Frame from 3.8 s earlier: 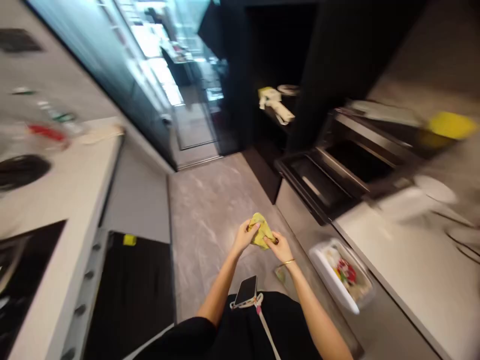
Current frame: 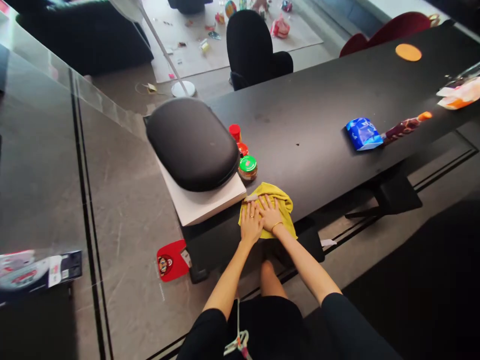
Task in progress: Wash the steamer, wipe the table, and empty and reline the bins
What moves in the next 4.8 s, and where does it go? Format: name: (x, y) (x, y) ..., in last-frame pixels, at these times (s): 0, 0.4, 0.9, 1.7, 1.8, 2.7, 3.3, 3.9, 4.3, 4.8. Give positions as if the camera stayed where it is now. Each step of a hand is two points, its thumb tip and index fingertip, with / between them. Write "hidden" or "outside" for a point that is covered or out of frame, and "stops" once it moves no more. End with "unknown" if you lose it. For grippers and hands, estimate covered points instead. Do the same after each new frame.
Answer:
yellow cleaning cloth: (269, 208) (288, 171) (274, 203) (300, 185) (296, 176) (310, 151) (257, 131) (319, 136) (303, 187) (336, 167)
left hand: (262, 218)/(258, 204) (284, 173)/(279, 162) (266, 220)/(263, 206) (296, 197)/(289, 183) (293, 188)/(283, 176) (287, 147)/(274, 138) (282, 163)/(272, 154) (285, 161)/(273, 155) (306, 174)/(300, 165) (371, 143)/(369, 140)
right hand: (257, 215)/(253, 203) (280, 172)/(278, 162) (262, 218)/(259, 206) (288, 194)/(286, 182) (284, 188)/(278, 176) (298, 158)/(294, 150) (248, 137)/(242, 130) (307, 139)/(309, 132) (296, 198)/(289, 188) (327, 172)/(327, 161)

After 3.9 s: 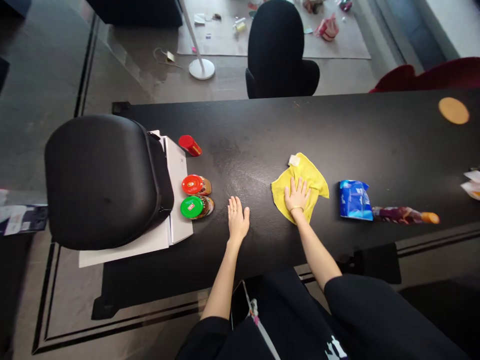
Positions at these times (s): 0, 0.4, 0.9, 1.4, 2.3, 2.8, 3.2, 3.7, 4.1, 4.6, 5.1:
yellow cleaning cloth: (300, 189) (256, 246) (307, 230) (316, 225) (340, 224) (359, 211) (290, 204) (270, 147) (275, 112) (316, 113) (353, 159)
blue tissue pack: (355, 200) (355, 200) (355, 200) (300, 174) (217, 166) stops
dark red drink bottle with orange cap: (401, 215) (401, 215) (401, 215) (401, 215) (397, 207) (268, 207) (235, 199) (229, 201) stops
left hand: (247, 209)/(238, 197) (264, 235)/(263, 218) (350, 227)/(351, 220) (300, 194)/(301, 191) (401, 216)/(399, 200) (286, 207)/(266, 204) (252, 199)/(228, 198) (270, 165)/(259, 157) (276, 163)/(263, 153) stops
right hand: (286, 188)/(292, 179) (245, 256)/(243, 238) (294, 233)/(300, 219) (304, 226)/(305, 214) (339, 232)/(337, 218) (342, 210)/(342, 198) (273, 216)/(267, 201) (257, 155)/(252, 143) (263, 109)/(266, 99) (313, 105)/(315, 99) (356, 152)/(354, 146)

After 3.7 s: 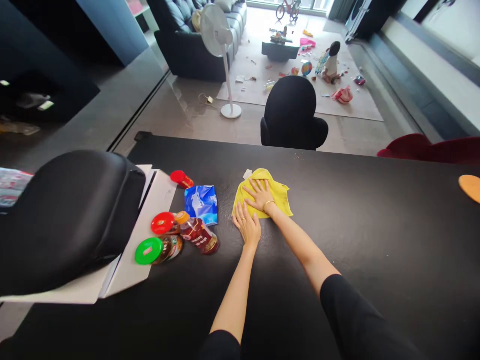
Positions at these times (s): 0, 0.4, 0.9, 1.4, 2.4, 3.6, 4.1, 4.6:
yellow cleaning cloth: (262, 195) (275, 160) (318, 167) (355, 226) (281, 199) (316, 184) (324, 234) (301, 274)
left hand: (255, 216)/(245, 204) (264, 214)/(252, 200) (264, 214)/(251, 200) (267, 214)/(251, 201) (276, 226)/(267, 211) (274, 224)/(266, 210) (276, 227)/(267, 211) (321, 282)/(319, 260)
right hand: (246, 200)/(244, 187) (264, 156)/(269, 148) (315, 160)/(318, 155) (359, 219)/(357, 210) (271, 211)/(267, 198) (308, 185)/(309, 178) (315, 241)/(312, 229) (281, 288)/(278, 268)

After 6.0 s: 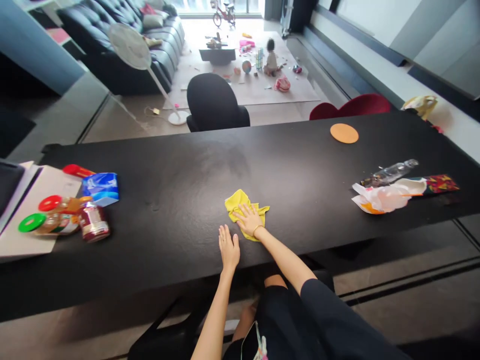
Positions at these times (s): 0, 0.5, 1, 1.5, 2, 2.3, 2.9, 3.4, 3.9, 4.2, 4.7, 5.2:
yellow cleaning cloth: (246, 213) (260, 203) (241, 145) (269, 132) (295, 166) (242, 179) (202, 141) (266, 147) (255, 216) (247, 194) (251, 230) (217, 212)
left hand: (235, 235)/(226, 225) (230, 202)/(221, 197) (249, 181)/(234, 178) (249, 182)/(233, 179) (248, 180)/(234, 180) (230, 183)/(220, 178) (228, 188)/(216, 180) (225, 187)/(215, 181) (257, 214)/(252, 203) (231, 236)/(224, 224) (243, 233)/(239, 222) (220, 233)/(205, 229)
right hand: (236, 222)/(233, 213) (252, 207)/(249, 198) (234, 150)/(231, 145) (262, 126)/(265, 123) (285, 162)/(288, 158) (236, 187)/(229, 182) (192, 139)/(197, 136) (257, 144)/(259, 139) (251, 227)/(243, 219) (235, 196)/(235, 187) (247, 243)/(241, 234) (207, 225)/(201, 216)

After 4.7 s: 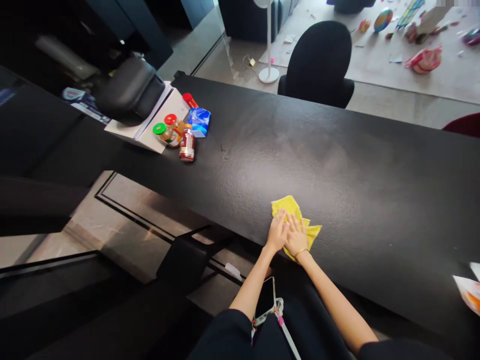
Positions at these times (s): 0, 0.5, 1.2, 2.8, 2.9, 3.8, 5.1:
yellow cleaning cloth: (295, 225) (270, 190) (400, 230) (385, 252) (383, 251) (411, 232) (426, 275)
translucent plastic bottle with white wrapper: (469, 289) (469, 289) (469, 289) (478, 295) outside (352, 220) (365, 222)
small orange and white lid: hidden hidden hidden outside outside outside (459, 252)
left hand: (288, 224)/(288, 211) (266, 210)/(256, 198) (272, 209)/(260, 196) outside outside (393, 239)/(368, 221) (405, 244)/(383, 224)
right hand: (283, 233)/(281, 221) (258, 195)/(256, 184) (392, 215)/(403, 211) (397, 288)/(400, 269) (397, 289)/(398, 270) (422, 251)/(418, 239) (450, 256)/(455, 237)

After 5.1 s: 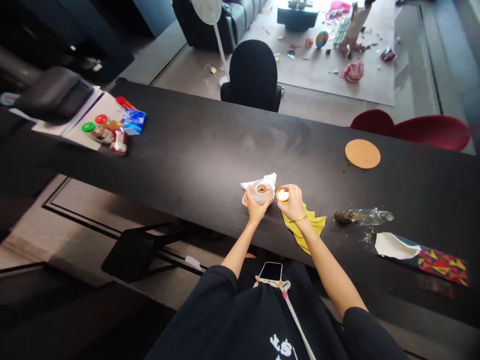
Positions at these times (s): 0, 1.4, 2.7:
translucent plastic bottle with white wrapper: (260, 191) (250, 189) (254, 186)
small orange and white lid: (283, 195) (259, 183) (269, 184)
left hand: (270, 199)/(251, 186) (267, 201)/(257, 183) (265, 185)/(265, 183)
right hand: (281, 199)/(281, 186) (257, 191)/(258, 176) (263, 191)/(270, 179)

